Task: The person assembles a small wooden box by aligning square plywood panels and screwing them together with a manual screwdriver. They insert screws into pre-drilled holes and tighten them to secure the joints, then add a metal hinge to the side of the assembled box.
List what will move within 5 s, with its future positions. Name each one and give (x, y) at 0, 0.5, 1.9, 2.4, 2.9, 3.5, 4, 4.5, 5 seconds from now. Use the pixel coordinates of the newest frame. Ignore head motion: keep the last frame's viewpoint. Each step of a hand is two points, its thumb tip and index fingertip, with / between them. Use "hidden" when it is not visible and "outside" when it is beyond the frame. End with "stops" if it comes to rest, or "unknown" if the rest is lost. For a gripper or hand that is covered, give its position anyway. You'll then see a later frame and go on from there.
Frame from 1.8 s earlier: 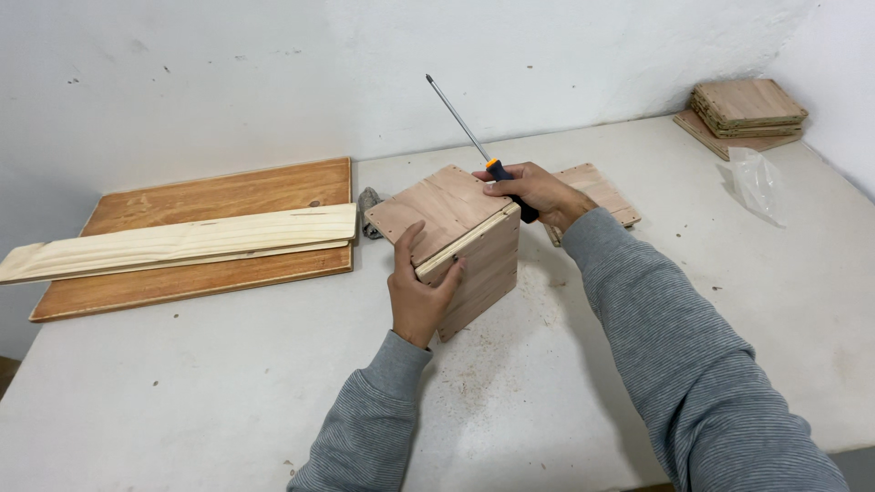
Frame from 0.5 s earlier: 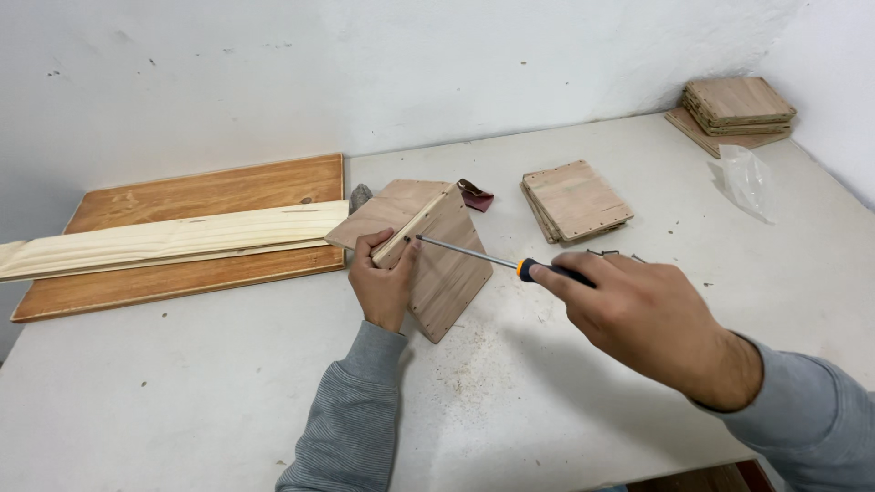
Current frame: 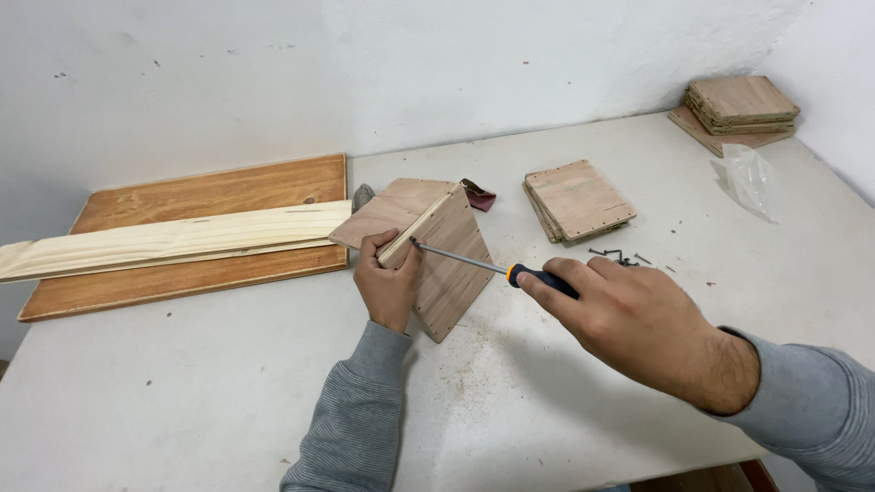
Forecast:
right hand: (581, 288)/(529, 276) (574, 286)/(525, 277) (612, 297)/(533, 272) (609, 289)/(527, 268) (596, 277)/(532, 269) (596, 276)/(529, 268) (600, 278)/(532, 267) (597, 282)/(529, 267) (562, 293)/(552, 267)

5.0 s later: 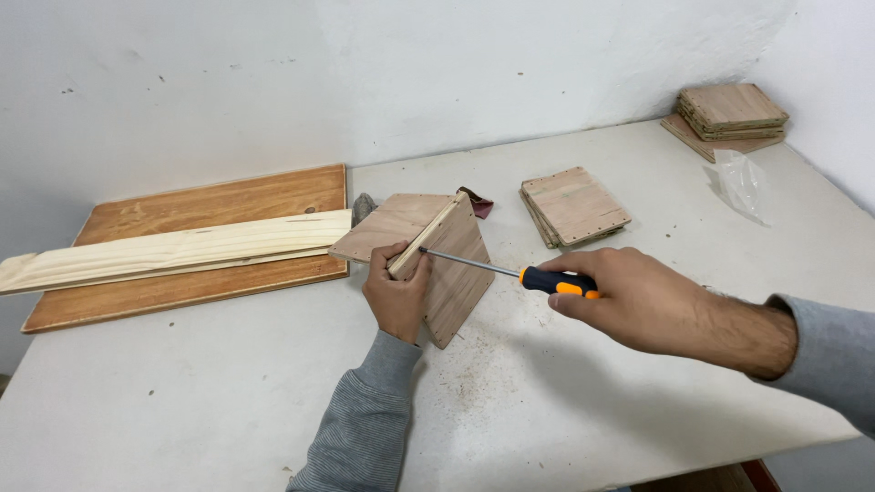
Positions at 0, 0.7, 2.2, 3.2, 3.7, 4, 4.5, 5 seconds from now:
black and orange screwdriver: (525, 276) (527, 280) (539, 285) (545, 287) (541, 296) (545, 290) (546, 281) (544, 281)
right hand: (558, 297)/(548, 272) (586, 286)/(565, 283) (561, 282)/(588, 317) (583, 304)/(578, 280) (561, 307)/(563, 316) (563, 313)/(589, 303) (566, 306)/(575, 271) (563, 306)/(569, 267)

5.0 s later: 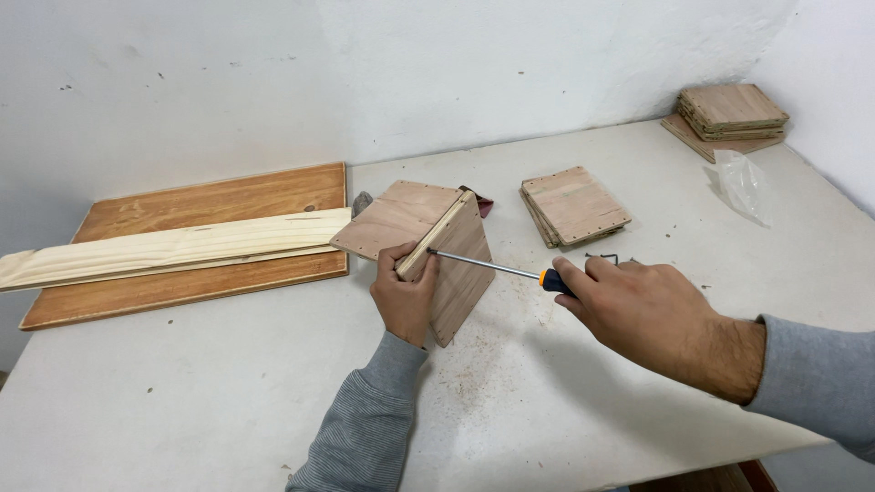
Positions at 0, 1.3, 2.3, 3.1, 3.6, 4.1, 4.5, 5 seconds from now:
black and orange screwdriver: (544, 279) (543, 289) (548, 290) (543, 292) (545, 286) (549, 294) (557, 291) (557, 292)
right hand: (562, 304)/(569, 265) (563, 315)/(558, 284) (573, 310)/(570, 284) (567, 322)/(567, 286) (571, 307)/(566, 281) (565, 302)/(567, 310) (570, 315)/(588, 301) (580, 306)/(573, 277)

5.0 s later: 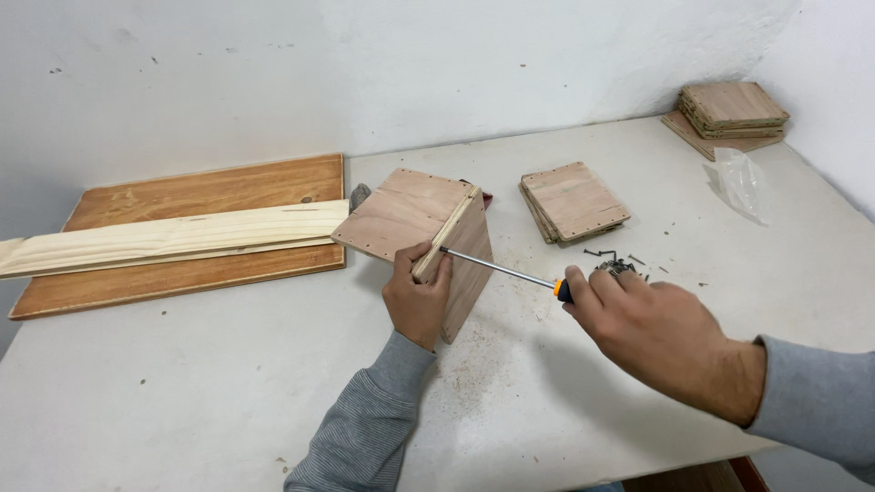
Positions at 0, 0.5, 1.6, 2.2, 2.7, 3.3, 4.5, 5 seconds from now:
black and orange screwdriver: (559, 288) (559, 297) (550, 272) (591, 294) stops
L-shaped pair of joined plywood panels: (436, 236) (438, 237) (455, 240) stops
left hand: (447, 257)/(427, 246) (447, 257)/(428, 246) (452, 262)/(420, 226) (448, 258)/(426, 238) stops
right hand: (582, 304)/(576, 274) (569, 307)/(573, 304) (548, 285)/(561, 271) (513, 203)/(497, 193) (512, 205)/(500, 192) (513, 203)/(503, 190) (623, 274)/(619, 262) (623, 260)/(620, 252)

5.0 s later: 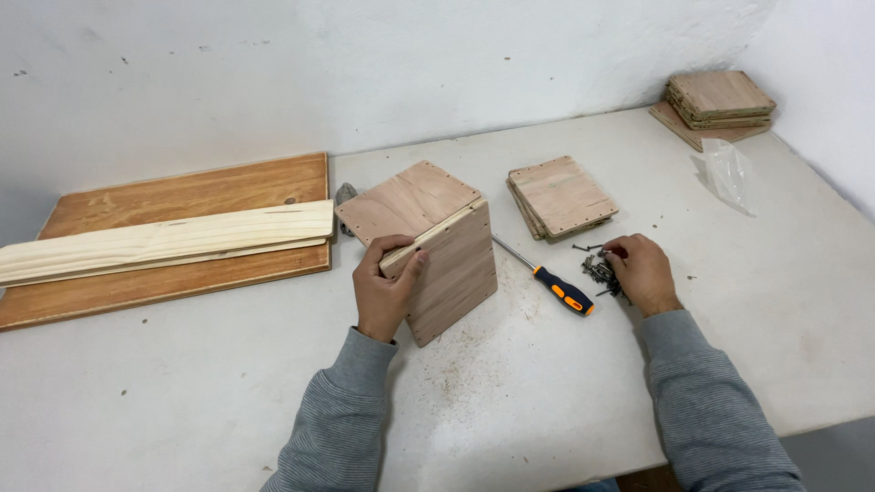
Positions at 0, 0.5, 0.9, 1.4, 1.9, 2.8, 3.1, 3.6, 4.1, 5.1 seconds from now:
small dark screw: (417, 247) (423, 249) (422, 251) (433, 256) hidden hidden hidden hidden hidden (420, 252)
small dark screw: (603, 250) (545, 225) (479, 213) (483, 214) (489, 215) (492, 216) (489, 217) (488, 218) (489, 217) (465, 208)
left hand: (423, 250)/(408, 238) (428, 252)/(413, 241) (429, 256)/(414, 244) (438, 261)/(424, 250) (445, 266)/(430, 255) (455, 273)/(440, 261) (452, 273)/(436, 262) (453, 274)/(439, 262) (452, 272)/(437, 261) (426, 254)/(410, 246)
right hand: (609, 256)/(607, 247) (548, 231)/(551, 223) (486, 223)/(487, 214) (484, 216)/(490, 216) (487, 217)/(498, 237) (498, 211)/(499, 238) (489, 220)/(497, 232) (491, 220)/(496, 231) (490, 220)/(495, 230) (587, 250)/(585, 247)

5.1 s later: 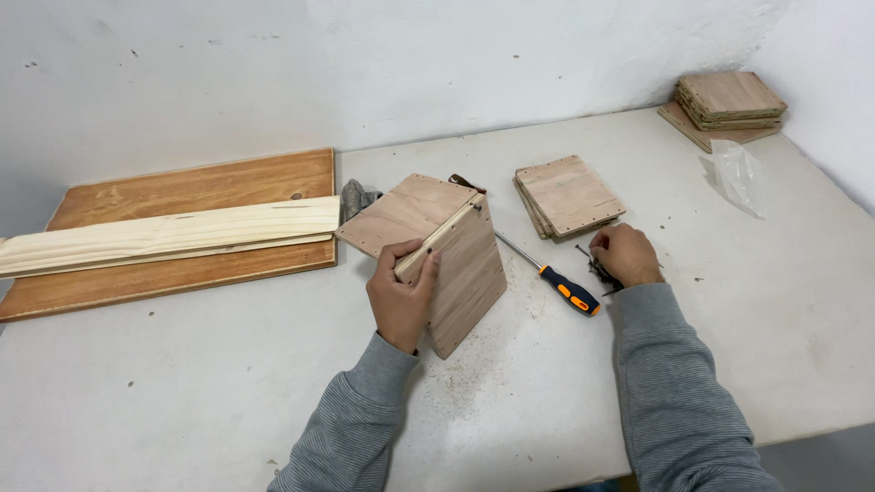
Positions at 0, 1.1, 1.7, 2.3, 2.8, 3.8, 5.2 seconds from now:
black and orange screwdriver: (544, 269) (544, 269) (544, 269) (544, 269) (544, 269) (552, 220) (507, 241)
L-shaped pair of joined plywood panels: (439, 249) (427, 248) (431, 247) (433, 247) (432, 249) (434, 259) (422, 259)
small dark screw: (429, 250) (426, 250) (432, 250) (440, 258) (436, 253) (407, 241) (396, 239)
small dark screw: (476, 206) (471, 206) (474, 207) (479, 208) (478, 208) (453, 202) (438, 200)
small dark screw: (593, 253) (453, 228) (455, 230) (462, 228) (462, 232) (432, 222) (418, 220)
left hand: (435, 252)/(419, 243) (431, 252)/(416, 243) (436, 256)/(419, 245) (444, 262)/(429, 252) (438, 258)/(422, 247) (415, 244)/(400, 237) (404, 243)/(390, 235)
right hand: (595, 251)/(593, 247) (455, 228)/(450, 222) (452, 228)/(465, 239) (462, 226)/(473, 246) (465, 236)/(478, 251) (614, 224)/(653, 204) (549, 280)/(545, 243)

